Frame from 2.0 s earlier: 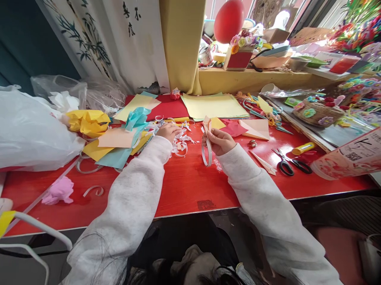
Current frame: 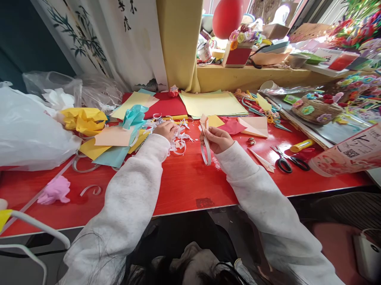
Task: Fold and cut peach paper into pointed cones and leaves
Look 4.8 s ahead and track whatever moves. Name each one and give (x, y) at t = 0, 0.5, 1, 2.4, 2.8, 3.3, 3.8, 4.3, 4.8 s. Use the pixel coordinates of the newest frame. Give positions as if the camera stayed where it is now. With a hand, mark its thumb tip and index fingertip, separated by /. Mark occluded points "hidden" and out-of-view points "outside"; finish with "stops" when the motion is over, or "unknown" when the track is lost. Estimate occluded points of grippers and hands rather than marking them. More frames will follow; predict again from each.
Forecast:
folded peach paper cone: (204, 123) (205, 123) (204, 123) (204, 123) (203, 124) (203, 123) (207, 121) (212, 119) (209, 121)
thin white tape roll: (206, 151) (206, 151) (206, 151) (206, 152) (206, 151) (206, 151) (200, 149) (206, 154) (203, 159)
left hand: (177, 128)/(178, 128) (179, 128)/(177, 130) (174, 130)/(178, 125) (175, 131)/(174, 126) (173, 128)/(175, 125) (204, 130)/(202, 136) (194, 121)/(194, 122) (209, 131)/(207, 121) (211, 130)/(207, 128)
right hand: (206, 131)/(204, 134) (205, 131)/(204, 134) (205, 131)/(204, 134) (206, 132)/(204, 135) (206, 133)/(203, 135) (206, 133)/(203, 136) (207, 130)/(204, 130) (210, 127)/(206, 126) (207, 129)/(204, 130)

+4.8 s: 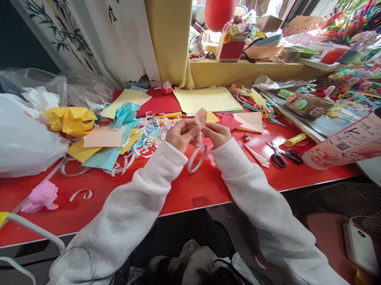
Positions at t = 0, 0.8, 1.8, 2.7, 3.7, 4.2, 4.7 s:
folded peach paper cone: (202, 118) (196, 121) (195, 123) (192, 125) (197, 122) (194, 123) (194, 124)
thin white tape roll: (197, 158) (203, 156) stops
left hand: (204, 127)/(200, 126) (202, 127)/(190, 111) (201, 125)/(196, 123) (199, 126)/(193, 129) (198, 125)/(195, 121) (197, 126)/(193, 117) (197, 128)/(194, 121)
right hand: (200, 126)/(197, 128) (197, 131)/(195, 132) (196, 132)/(193, 131) (193, 135)/(191, 136) (197, 131)/(195, 133) (197, 133)/(193, 135) (195, 133)/(193, 136)

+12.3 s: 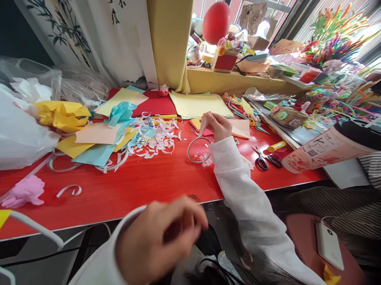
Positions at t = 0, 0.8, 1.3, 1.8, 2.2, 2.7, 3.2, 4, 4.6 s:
folded peach paper cone: (206, 120) (206, 121) (213, 117) (214, 116) (217, 112) (217, 113) (218, 112) (218, 113) (220, 110)
thin white tape roll: (199, 150) (199, 154) (200, 147) (197, 140) (198, 137) (197, 136) (199, 142) (198, 145) (194, 141)
right hand: (210, 114)/(206, 115) (205, 117)/(200, 120) (214, 112)/(209, 111) (217, 111)/(214, 109) (221, 110)/(219, 108) (222, 109)/(219, 108) (224, 108)/(221, 107) (224, 108)/(219, 107) (220, 110)/(215, 108)

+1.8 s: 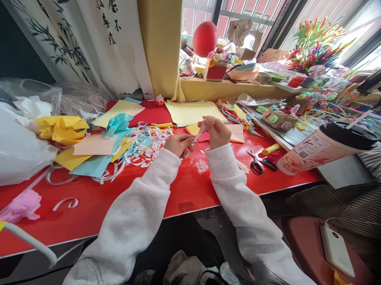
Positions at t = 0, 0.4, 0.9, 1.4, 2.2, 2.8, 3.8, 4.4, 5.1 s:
folded peach paper cone: (204, 125) (207, 121) (207, 122) (207, 122) (207, 123) (208, 120) (185, 135) (183, 150) (196, 158)
thin white tape roll: (190, 148) (191, 145) (190, 145) (192, 150) (191, 152) (188, 149) (173, 121) (169, 128) (184, 135)
left hand: (196, 138)/(196, 139) (197, 136)/(195, 137) (199, 137)/(195, 135) (200, 139)/(196, 141) (199, 140)/(199, 140) (196, 138)/(194, 139) (185, 132)/(183, 129) (186, 134)/(184, 126) (198, 145)/(197, 130)
right hand: (207, 120)/(204, 119) (210, 120)/(208, 118) (211, 119)/(209, 117) (212, 118)/(210, 117) (212, 118)/(208, 117) (208, 120)/(205, 118) (188, 137)/(186, 140) (178, 151)/(179, 154) (255, 168)/(261, 166)

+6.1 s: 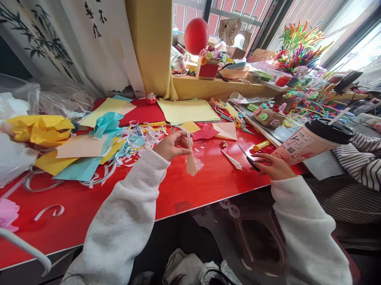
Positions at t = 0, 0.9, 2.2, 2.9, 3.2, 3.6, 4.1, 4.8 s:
folded peach paper cone: (191, 162) (200, 171) (203, 172) (191, 175) (188, 178) (189, 173) (206, 168) (192, 164)
thin white tape roll: (180, 134) (188, 139) (192, 144) (193, 147) (194, 145) (195, 142) (193, 143) (178, 137)
black-handled scissors: (250, 161) (210, 167) (209, 168) (214, 171) (217, 170) (221, 168) (213, 168) (220, 167)
left hand: (194, 152)/(195, 138) (200, 158)/(203, 138) (205, 159)/(204, 140) (200, 162)/(206, 145) (200, 167)/(209, 147) (200, 163)/(208, 137) (205, 147)/(206, 139) (194, 139)/(196, 130)
right hand: (253, 163)/(250, 154) (214, 179)/(202, 164) (207, 174)/(202, 168) (219, 178)/(204, 170) (219, 184)/(206, 159) (215, 182)/(214, 146) (214, 178)/(200, 163) (224, 176)/(208, 161)

